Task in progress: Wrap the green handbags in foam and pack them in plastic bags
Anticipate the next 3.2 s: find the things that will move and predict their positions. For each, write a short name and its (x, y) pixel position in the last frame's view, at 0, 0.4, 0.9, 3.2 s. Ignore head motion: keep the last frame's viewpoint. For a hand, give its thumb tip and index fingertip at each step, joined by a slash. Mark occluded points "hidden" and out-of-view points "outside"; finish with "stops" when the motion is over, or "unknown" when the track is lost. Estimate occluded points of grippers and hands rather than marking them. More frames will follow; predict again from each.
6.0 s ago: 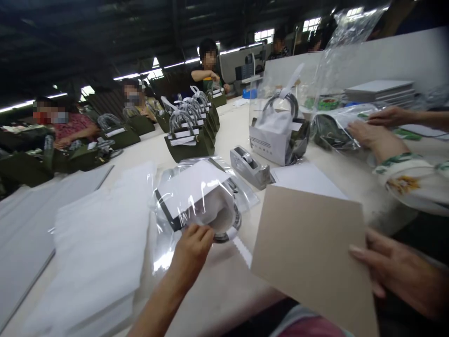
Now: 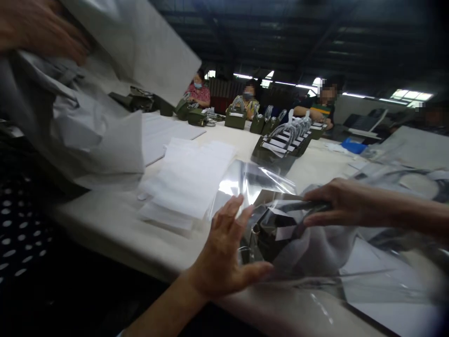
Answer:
green handbag packed in clear plastic bag: (295, 236) (315, 241) (287, 236) (280, 234)
left hand: (271, 269)/(253, 208) (319, 203)/(318, 211) (298, 213)/(291, 216) (297, 156)/(294, 161)
right hand: (305, 223)/(308, 218) (325, 209)/(333, 209) unknown

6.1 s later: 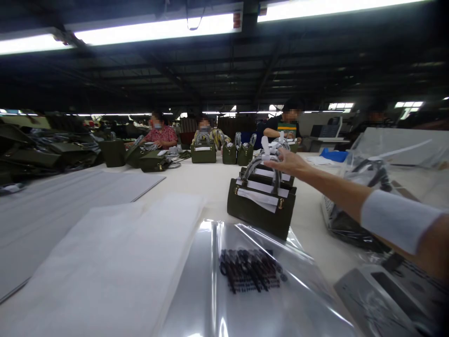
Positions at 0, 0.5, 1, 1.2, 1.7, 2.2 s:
green handbag with wrapped handles: (261, 203) (315, 279) hidden hidden hidden hidden
right hand: (268, 164)/(277, 160) (323, 168)/(317, 170) unknown

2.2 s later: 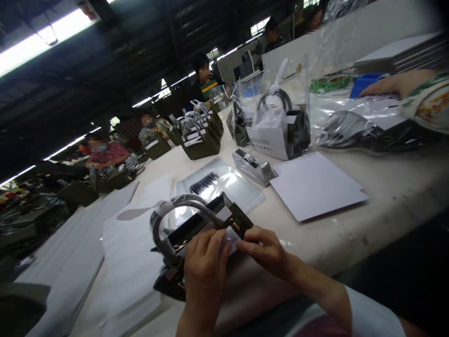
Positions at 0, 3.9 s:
green handbag with wrapped handles: (200, 248) (197, 239)
right hand: (246, 247)/(237, 247) (267, 167)/(268, 172)

